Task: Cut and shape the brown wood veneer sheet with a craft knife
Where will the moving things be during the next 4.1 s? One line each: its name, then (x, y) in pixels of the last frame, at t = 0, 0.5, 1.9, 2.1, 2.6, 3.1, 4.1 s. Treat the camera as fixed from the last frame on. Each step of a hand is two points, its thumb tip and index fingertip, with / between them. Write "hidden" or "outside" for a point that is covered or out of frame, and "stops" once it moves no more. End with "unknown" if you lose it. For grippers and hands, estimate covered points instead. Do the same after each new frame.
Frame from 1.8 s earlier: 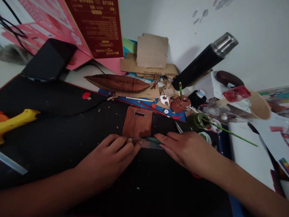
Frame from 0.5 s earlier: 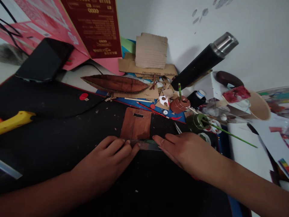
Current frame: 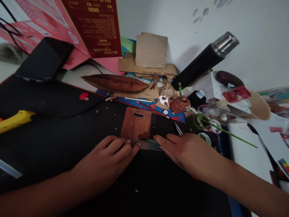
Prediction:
right hand: (169, 146)/(155, 138) (169, 147)/(156, 138) (164, 145)/(156, 137) (161, 145)/(153, 136) (160, 145)/(154, 138) (164, 147)/(157, 139) (162, 146)/(155, 139)

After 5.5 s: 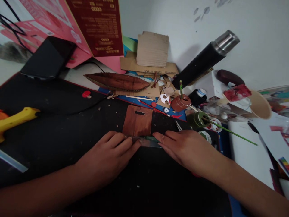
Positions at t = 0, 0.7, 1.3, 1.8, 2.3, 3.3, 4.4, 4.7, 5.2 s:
right hand: (164, 142)/(154, 134) (170, 143)/(156, 135) (162, 143)/(156, 136) (162, 143)/(155, 136) (163, 143)/(154, 135) (164, 145)/(156, 137) (163, 144)/(151, 135) (164, 144)/(152, 135) (160, 145)/(153, 137)

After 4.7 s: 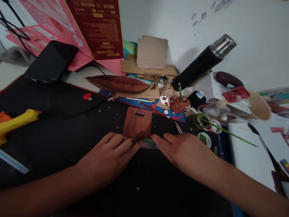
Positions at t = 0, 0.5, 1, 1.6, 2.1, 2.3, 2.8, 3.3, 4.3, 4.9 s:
brown wood veneer sheet: (137, 126) (137, 126) (137, 126) (137, 126) (137, 126) (137, 126) (137, 126) (137, 126) (136, 129) (137, 133)
dark green craft knife: (153, 142) (154, 142) (155, 124) (153, 126) (152, 124) (153, 122) (157, 120) (158, 118) (158, 119) (160, 120)
clear plastic ruler: (139, 143) (138, 144) (138, 142) (134, 141) (135, 142) (136, 144) (134, 140) (133, 148) (135, 151) (135, 151)
left hand: (129, 154)/(140, 145) (130, 155)/(140, 145) (126, 150)/(137, 142) (128, 148)/(136, 144) (130, 148)/(138, 144) (130, 148)/(134, 147) (129, 148)/(128, 139) (128, 158)/(124, 148) (135, 119)/(131, 112) (139, 114)/(130, 108)
right hand: (164, 146)/(152, 137) (160, 146)/(153, 138) (155, 130)/(147, 120) (153, 129)/(148, 119) (152, 128)/(146, 117) (153, 126)/(147, 116) (156, 124)/(149, 118) (158, 123)/(151, 113) (158, 124)/(151, 117) (160, 124)/(152, 118)

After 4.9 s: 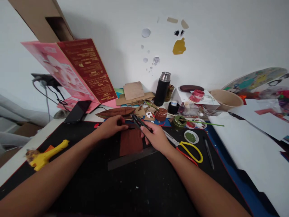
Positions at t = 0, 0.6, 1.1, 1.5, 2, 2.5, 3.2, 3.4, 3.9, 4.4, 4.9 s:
brown wood veneer sheet: (131, 140) (119, 124) (123, 129) (120, 136) (122, 142) (120, 138) (120, 141) stops
dark green craft knife: (142, 125) (145, 124) (142, 127) (140, 130) (138, 132) (143, 126) (141, 128) stops
clear plastic ruler: (133, 158) (133, 158) (133, 158) (133, 158) (133, 158) (133, 158) (132, 157) (130, 160) (130, 161) (130, 163) (131, 154)
left hand: (129, 126)/(123, 125) (107, 129)/(100, 128) (114, 139)/(104, 138) (107, 130)/(105, 127) (120, 133)/(121, 129) (117, 134)/(116, 126) (117, 164)/(113, 159) (117, 169)/(113, 166) (116, 170)/(115, 166) (114, 174)/(112, 173) (110, 142)/(112, 145)
right hand: (141, 127)/(138, 126) (142, 123)/(143, 126) (138, 127)/(144, 133) (135, 133)/(141, 136) (134, 135)/(140, 138) (139, 126)/(143, 132) (137, 128)/(142, 134) (135, 131)/(140, 136) (134, 131)/(140, 137) (135, 131)/(140, 136) (136, 129)/(139, 134)

